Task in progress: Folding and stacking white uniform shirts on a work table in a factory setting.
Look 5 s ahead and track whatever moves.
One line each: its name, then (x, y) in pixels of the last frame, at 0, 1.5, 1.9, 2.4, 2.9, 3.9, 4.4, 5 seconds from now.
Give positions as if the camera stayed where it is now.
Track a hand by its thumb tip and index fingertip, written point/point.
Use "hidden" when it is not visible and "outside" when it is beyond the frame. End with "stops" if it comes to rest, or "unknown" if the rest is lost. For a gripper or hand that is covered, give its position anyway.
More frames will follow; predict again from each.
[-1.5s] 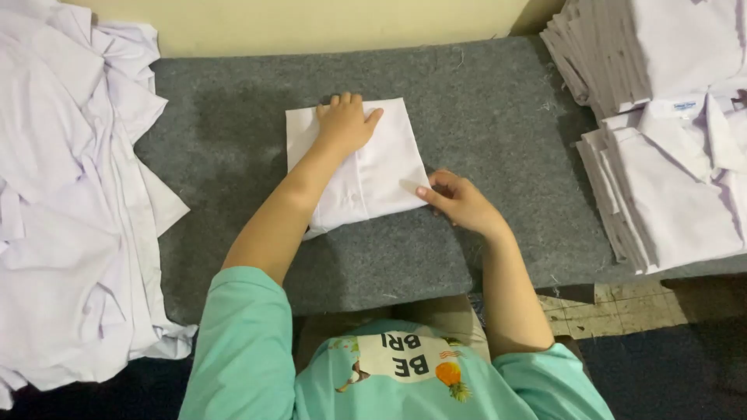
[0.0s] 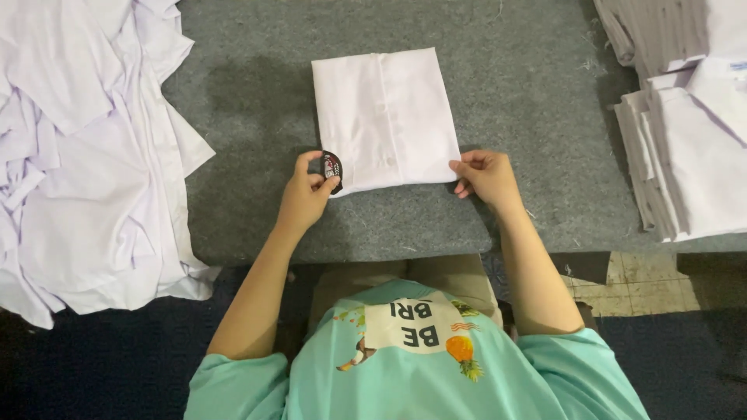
folded white uniform shirt: (383, 120) (364, 125) (373, 119) (467, 143) (430, 160) (428, 171) stops
left hand: (338, 180)/(321, 156) (318, 118)/(320, 125) (423, 76)/(412, 96) (410, 168)/(384, 172) (378, 207)/(361, 188) (365, 123)/(365, 117) (363, 125)/(363, 128) (363, 125)/(361, 116)
right hand: (452, 166)/(454, 164) (471, 151)/(468, 142) (485, 162)/(480, 157) (565, 177)/(569, 172) (490, 202)/(500, 189) (482, 117)/(481, 118) (485, 120)/(484, 125) (480, 113)/(479, 117)

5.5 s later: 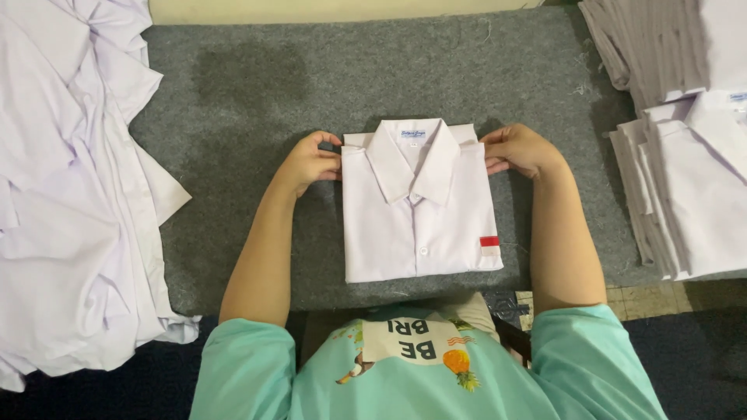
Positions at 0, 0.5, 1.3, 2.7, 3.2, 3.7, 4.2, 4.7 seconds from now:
left hand: (345, 167)/(343, 144) (347, 148)/(340, 127) (349, 137)/(338, 115) (350, 158)/(345, 151) (348, 147)/(345, 143) (347, 134)/(344, 135) (347, 132)/(344, 131) (343, 212)/(338, 190)
right hand: (472, 153)/(471, 154) (472, 133)/(467, 135) (470, 127)/(471, 128) (481, 154)/(479, 150) (479, 140)/(480, 140) (473, 129)/(477, 131) (478, 129)/(475, 127) (494, 196)/(494, 184)

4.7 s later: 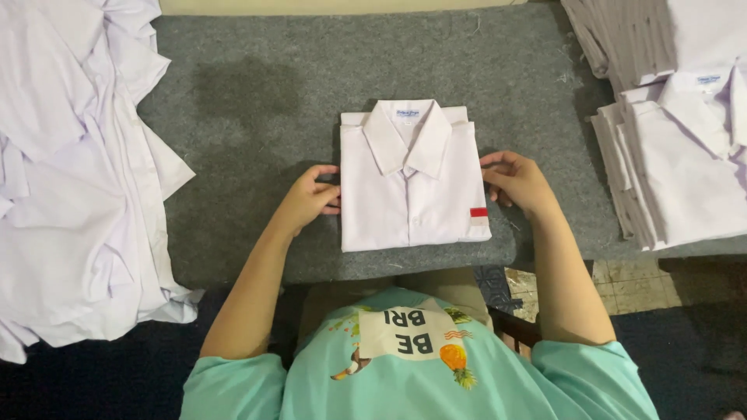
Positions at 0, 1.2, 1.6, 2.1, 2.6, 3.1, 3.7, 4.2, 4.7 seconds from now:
left hand: (340, 190)/(335, 170) (347, 128)/(345, 124) (350, 127)/(354, 128) (342, 125)/(345, 133) (357, 114)/(354, 105) (458, 141)/(450, 134) (469, 126)/(452, 134) (477, 122)/(455, 115) (465, 126)/(456, 130)
right hand: (482, 175)/(482, 164) (466, 126)/(465, 126) (458, 123)/(461, 133) (452, 113)/(465, 138) (448, 116)/(466, 136) (463, 116)/(468, 134) (474, 135)/(481, 151) (465, 150)/(467, 157) (461, 138)/(460, 149)

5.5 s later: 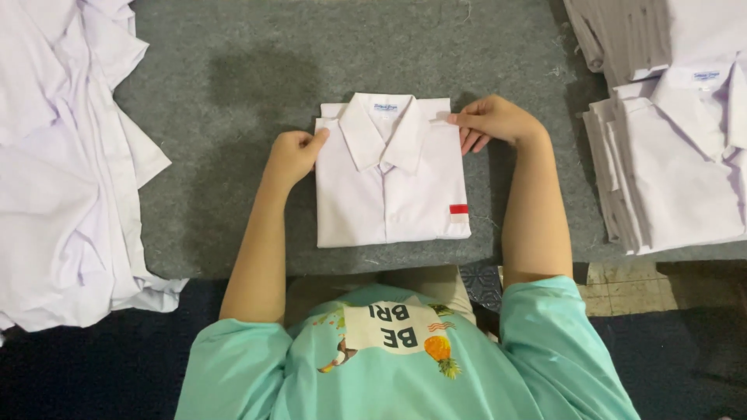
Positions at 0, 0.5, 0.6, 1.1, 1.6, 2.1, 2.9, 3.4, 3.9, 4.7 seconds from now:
left hand: (323, 132)/(317, 149) (323, 120)/(320, 119) (318, 117)/(317, 114) (452, 200)/(457, 168) (459, 202)/(452, 158) (394, 213)/(378, 171) (327, 211)/(327, 207) (326, 249)/(326, 239) (325, 241)/(327, 243) (374, 179)/(354, 142)
right hand: (449, 121)/(451, 133) (442, 120)/(444, 126) (444, 118)/(445, 123) (469, 214)/(472, 222) (463, 230)/(470, 238) (453, 201)/(473, 193) (457, 209)/(472, 212) (470, 234)/(478, 234) (471, 240)/(469, 239) (420, 179)/(441, 156)

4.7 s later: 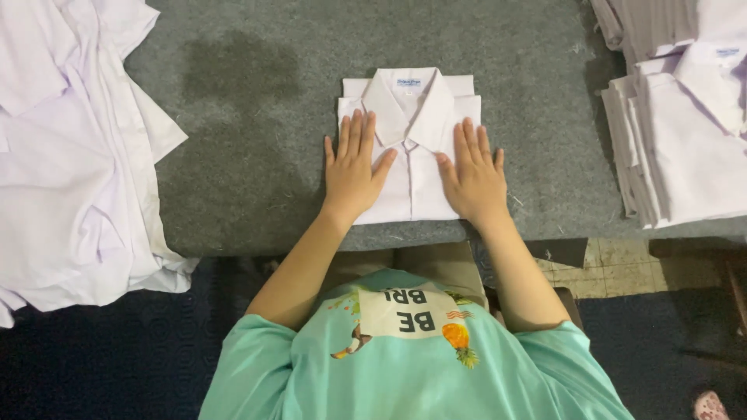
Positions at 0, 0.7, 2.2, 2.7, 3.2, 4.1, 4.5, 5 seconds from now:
left hand: (392, 153)/(372, 115) (367, 131)/(351, 109) (421, 138)/(404, 91) (359, 100)/(360, 91) (358, 97)/(368, 91) (364, 95)/(370, 92) (364, 96)/(368, 94) (363, 98)/(364, 90)
right hand: (440, 151)/(458, 131) (466, 114)/(476, 96) (410, 108)/(430, 79) (427, 95)/(439, 66) (452, 93)/(451, 91) stops

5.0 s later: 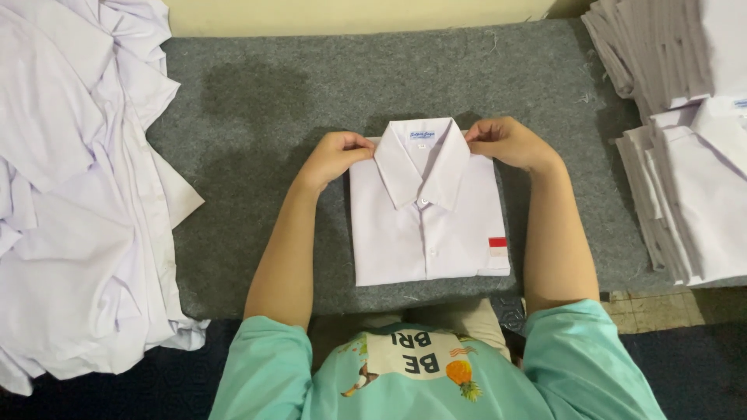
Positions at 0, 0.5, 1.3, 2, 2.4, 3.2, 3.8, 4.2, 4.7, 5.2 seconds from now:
left hand: (374, 156)/(375, 148) (376, 157)/(380, 149) (377, 159)/(379, 153) (427, 182)/(415, 168) (428, 177)/(420, 175) (426, 170)/(419, 175) (444, 203)/(457, 170) (442, 204)/(450, 163) (451, 212)/(457, 167) (452, 212)/(453, 164)
right hand: (461, 151)/(459, 149) (464, 152)/(460, 149) (462, 148)/(461, 151) (485, 152)/(484, 150) (456, 217)/(456, 211) (476, 207)/(477, 205) (555, 191)/(543, 204) (439, 245)/(452, 208) (458, 223)/(466, 191) (471, 185)/(479, 150)

